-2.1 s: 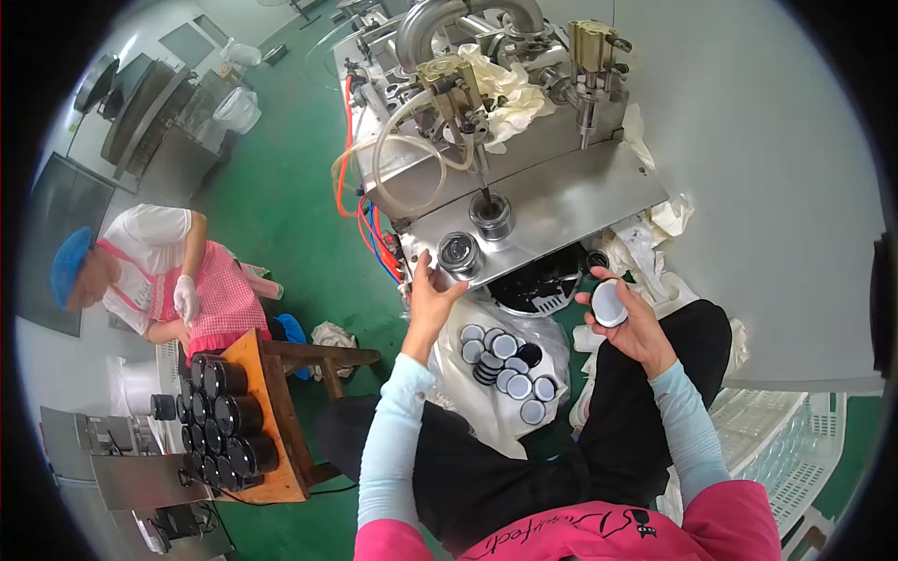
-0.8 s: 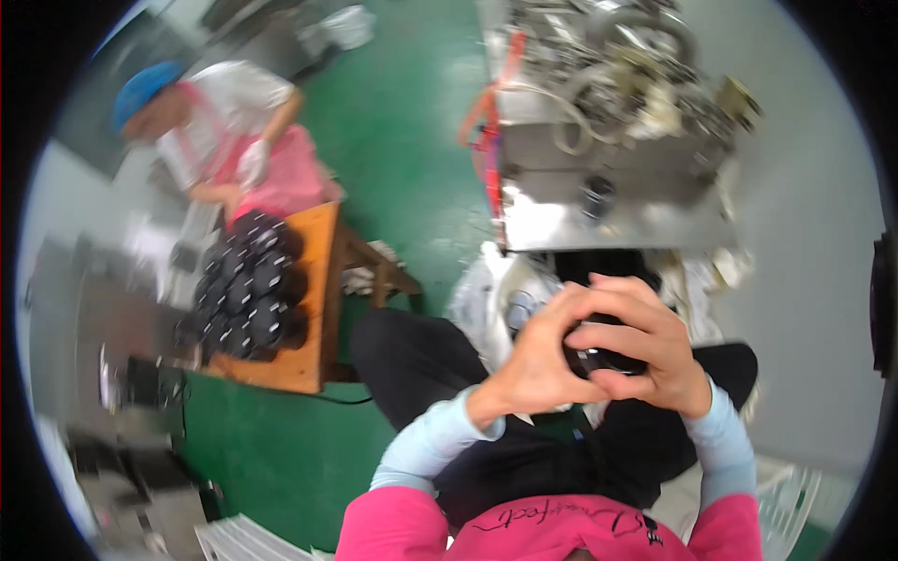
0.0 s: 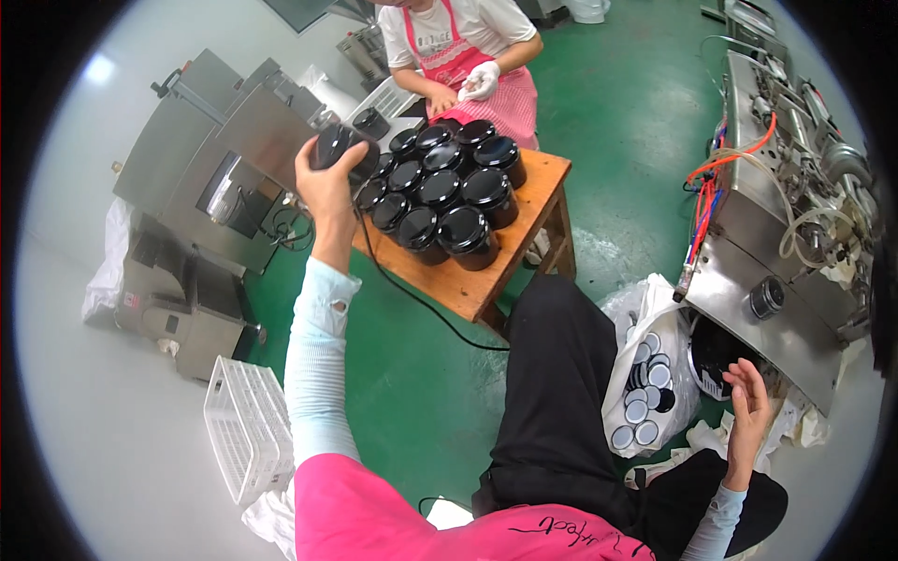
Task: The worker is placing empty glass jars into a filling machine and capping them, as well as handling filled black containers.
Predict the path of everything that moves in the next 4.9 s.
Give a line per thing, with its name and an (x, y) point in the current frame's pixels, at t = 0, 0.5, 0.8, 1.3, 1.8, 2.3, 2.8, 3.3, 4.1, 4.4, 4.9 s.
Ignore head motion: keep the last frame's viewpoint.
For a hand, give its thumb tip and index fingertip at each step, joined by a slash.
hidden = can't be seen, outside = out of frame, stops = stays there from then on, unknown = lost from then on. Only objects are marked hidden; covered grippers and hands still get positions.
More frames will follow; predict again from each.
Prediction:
glass jar of black paste: (348, 153) (438, 282) (447, 274) (449, 278) (453, 284) stops
black lid with white lining: (331, 146) (425, 281) (440, 272) stops
left hand: (359, 145)/(323, 136) (460, 300)/(417, 258) (470, 289)/(422, 252) (475, 286)/(422, 246) (490, 292)/(408, 251) (644, 301)/(647, 251) (591, 278)/(583, 262) (567, 255)/(568, 244) (578, 254)/(575, 241) (528, 253)/(524, 239) (571, 232)/(565, 223)
right hand: (736, 385)/(742, 359) (707, 378)/(710, 351) (711, 390)/(715, 366) (682, 381)/(681, 358) (677, 388)/(677, 366) (723, 406)/(724, 385) (762, 430)/(763, 426) unknown

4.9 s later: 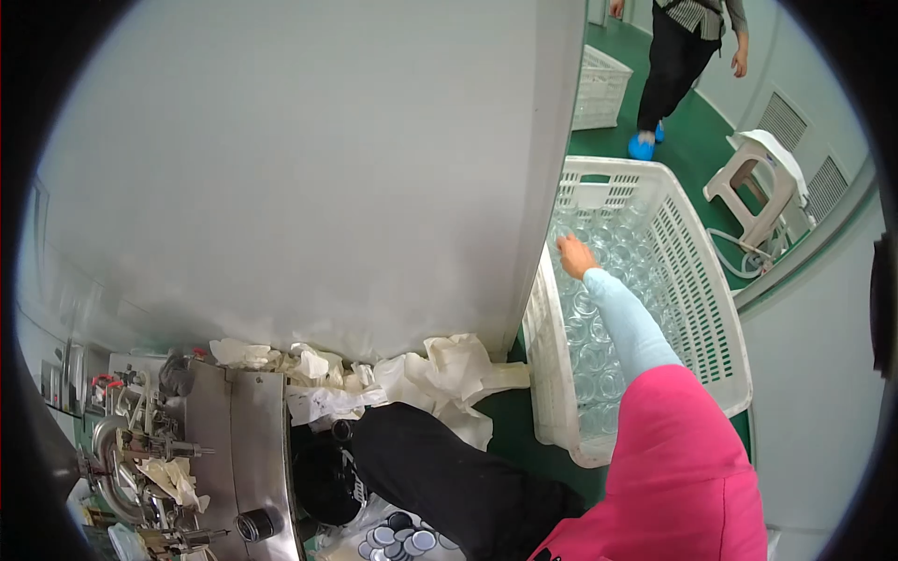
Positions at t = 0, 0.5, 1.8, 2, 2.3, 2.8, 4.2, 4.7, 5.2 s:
glass jar of black paste: (258, 523) (258, 523) (258, 523) (258, 523) (266, 513) (287, 547) stops
clear glass jar: hidden (635, 329) (262, 444) (276, 451) (269, 488) (262, 510) (254, 526) stops
clear glass jar: hidden (616, 317) (233, 447) stops
clear glass jar: hidden (650, 307) (248, 419) stops
left hand: outside outside outside (299, 549)/(264, 549) (284, 504)/(258, 514) (307, 540)/(278, 554) outside (300, 557)/outside (303, 532)/(277, 546)
right hand: (565, 256)/(562, 247) (638, 327)/(627, 299) (262, 428)/(245, 423) (281, 447)/(276, 440) (278, 484)/(280, 481) (270, 507)/(267, 503) (309, 478)/(307, 477) (321, 476)/(321, 474) (333, 486)/(333, 483)

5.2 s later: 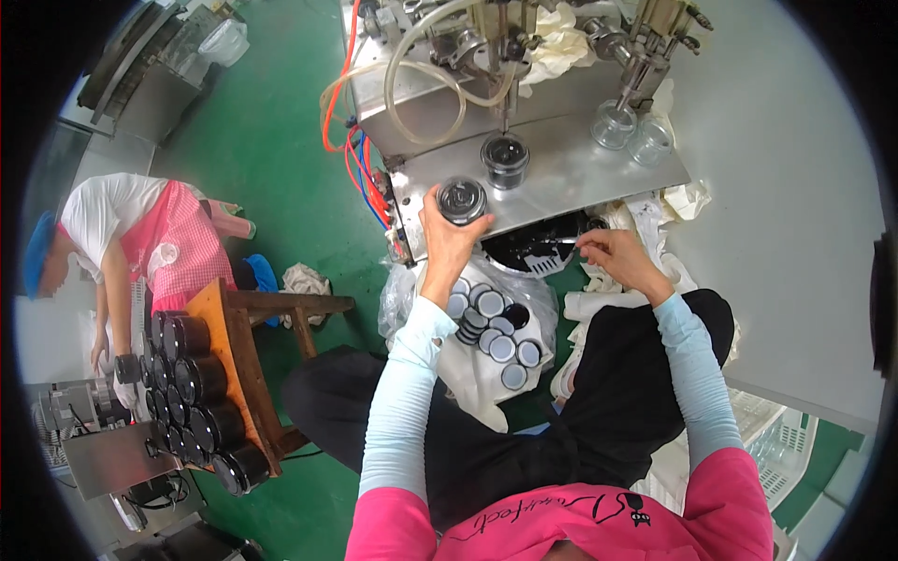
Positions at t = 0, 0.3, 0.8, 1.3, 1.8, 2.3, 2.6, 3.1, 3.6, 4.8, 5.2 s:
glass jar of black paste: (462, 202) (458, 194) (453, 207) (468, 290) (499, 337) (562, 448) (527, 400) (524, 402) (545, 445) (504, 425) (504, 414)
black lid with white lining: hidden hidden (509, 323) (525, 256) (505, 337) (573, 456) (533, 398) (530, 404) (551, 448) (504, 427) (503, 417)
left hand: (491, 219)/(436, 186) (489, 212)/(437, 180) (485, 225)/(436, 191) (498, 308)/(452, 259) (525, 341)/(492, 291) (571, 484)/(583, 416) (552, 407)/(527, 350) (544, 419)/(523, 358) (548, 479)/(558, 415) (523, 438)/(510, 369) (527, 437)/(503, 368)
right hand: (585, 250)/(581, 245) (533, 317)/(524, 313) (512, 326)/(516, 319) (529, 256)/(517, 231) (496, 369)/(474, 324) (567, 481)/(547, 486) (525, 417)/(509, 411) (532, 429)/(511, 427) (540, 474)/(525, 476) (502, 441)/(479, 432) (502, 442)/(477, 432)

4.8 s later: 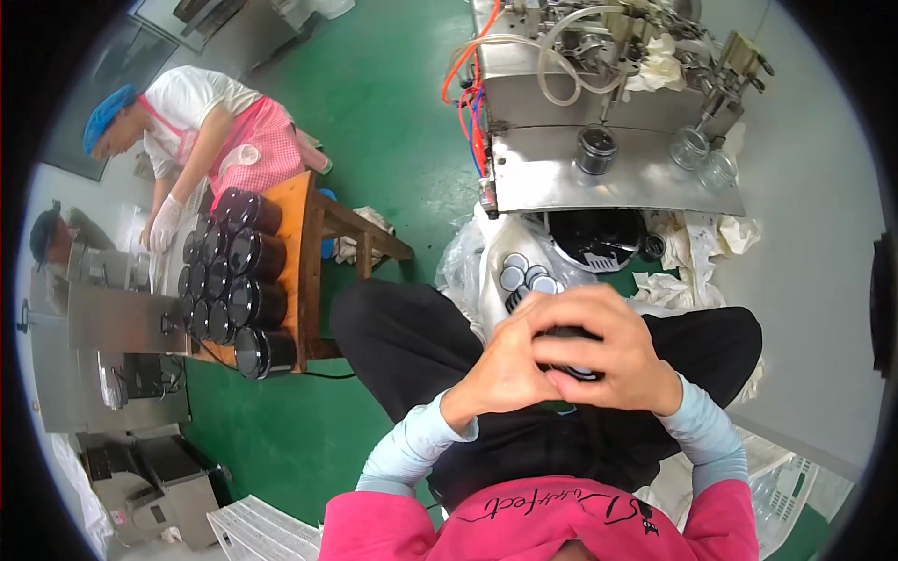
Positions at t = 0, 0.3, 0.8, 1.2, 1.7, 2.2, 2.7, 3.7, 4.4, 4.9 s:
glass jar of black paste: (567, 355) (576, 340) (588, 370) (556, 326) (470, 214) (402, 207) (391, 171) (420, 259) hidden hidden
black lid with white lining: (570, 352) (578, 336) (593, 370) (561, 322) (468, 208) (410, 198) (377, 164) hidden hidden hidden
left hand: (573, 382)/(580, 308) (579, 379)/(573, 307) (595, 414)/(606, 324) (573, 355)/(566, 284) (503, 246)/(459, 196) (463, 232)/(407, 173) (404, 188)/(369, 158) (428, 268)/(404, 260) (462, 215)/(464, 200) (486, 219)/(487, 208)
right hand: (560, 372)/(549, 348) (565, 367)/(552, 341) (590, 407)/(578, 395) (547, 340)/(538, 320) (625, 270)/(621, 242) (620, 280)/(612, 263) (620, 284)/(611, 275) (612, 319)/(606, 318) (544, 330)/(536, 318) (546, 325)/(547, 324)

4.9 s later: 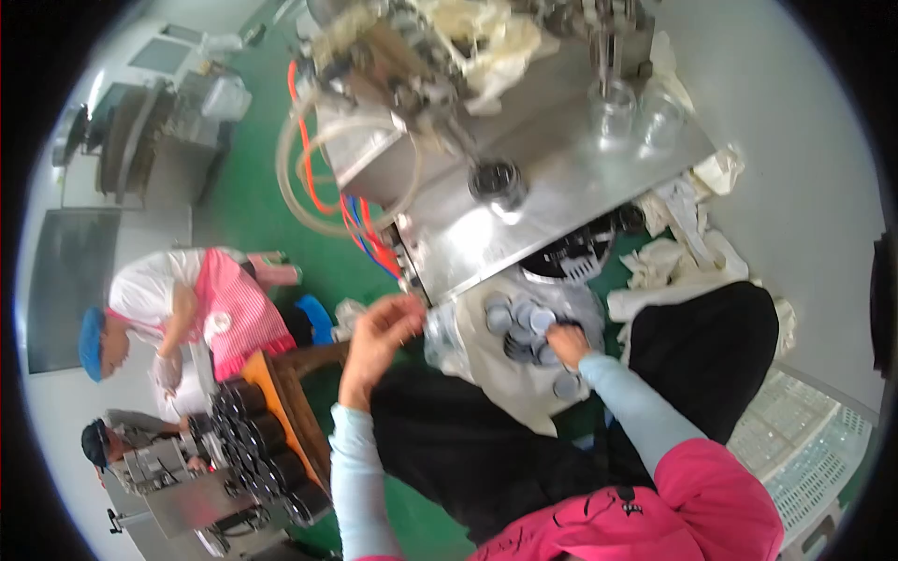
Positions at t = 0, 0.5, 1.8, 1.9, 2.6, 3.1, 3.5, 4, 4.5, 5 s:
clear glass jar: (497, 184) (497, 184) (497, 184) (497, 184) (497, 184) (497, 184) (452, 251) (460, 290) (533, 506) (530, 466)
clear glass jar: (613, 111) (613, 111) (496, 183) (491, 185) stops
black lid with white lining: (543, 323) (564, 297) (521, 204) (518, 207) (647, 243) (654, 234) (654, 225) (531, 264) (565, 477) (554, 442)
left hand: (418, 319)/(418, 301) (416, 306)/(418, 288) (430, 271)/(367, 249) (398, 271)/(350, 259) (411, 276)/(419, 273) (383, 274)/(377, 264) (486, 257)/(425, 228) (507, 292)/(449, 254) (562, 528)/(563, 496) (555, 487)/(530, 424)
right hand: (554, 343)/(554, 340) (568, 297)/(559, 286) (526, 215)/(512, 196) (526, 216)/(512, 197) (661, 225)/(614, 226) (680, 186)/(621, 213) (684, 176)/(623, 200) (524, 287)/(499, 249) (564, 548)/(535, 560) (521, 494)/(489, 492)

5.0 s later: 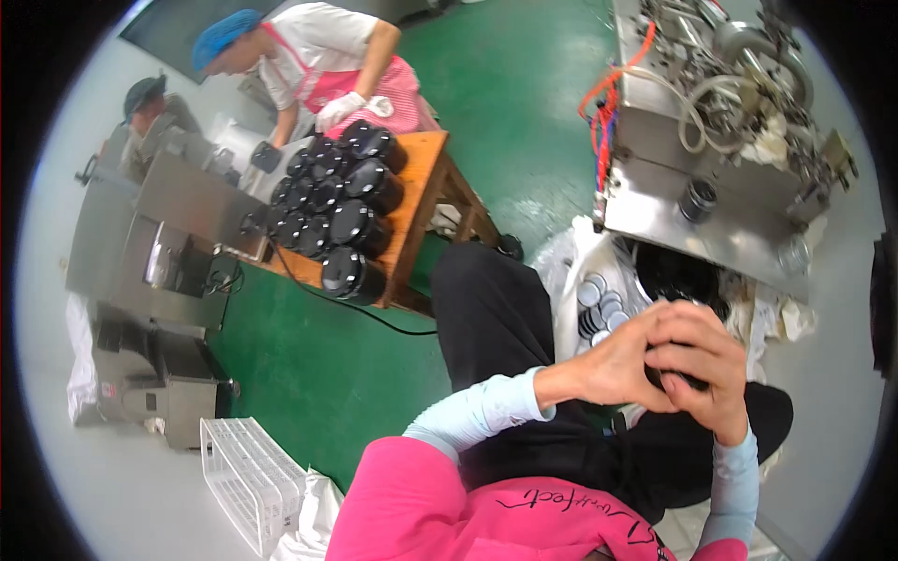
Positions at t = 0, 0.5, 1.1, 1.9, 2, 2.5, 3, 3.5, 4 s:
clear glass jar: (673, 365) (554, 170) (490, 274) (498, 272) (487, 264) (534, 251) stops
clear glass jar: (697, 199) (697, 199) (697, 199) (697, 199) (697, 199) (697, 199) (676, 206) stops
clear glass jar: (796, 255) (796, 255) (796, 255) (796, 255) (796, 255) (758, 247) (709, 208) (702, 198) (703, 196)
black lid with white lining: (682, 365) (545, 161) (488, 274) (496, 271) (485, 264) (532, 250) stops
left hand: (667, 402)/(694, 329) (579, 203)/(546, 139) (508, 280)/(478, 263) (505, 276)/(481, 268) (501, 266)/(480, 256) (617, 196)/(615, 162) (677, 231)/(659, 187) (656, 210)/(628, 153) (594, 210)/(590, 217)
right hand: (665, 381)/(660, 356) (717, 318)/(710, 298) (683, 342)/(678, 328) (691, 336)/(687, 327) (721, 311)/(719, 299) (756, 258)/(759, 255) (710, 224)/(711, 219) (706, 217)/(707, 199) (730, 309)/(726, 302)

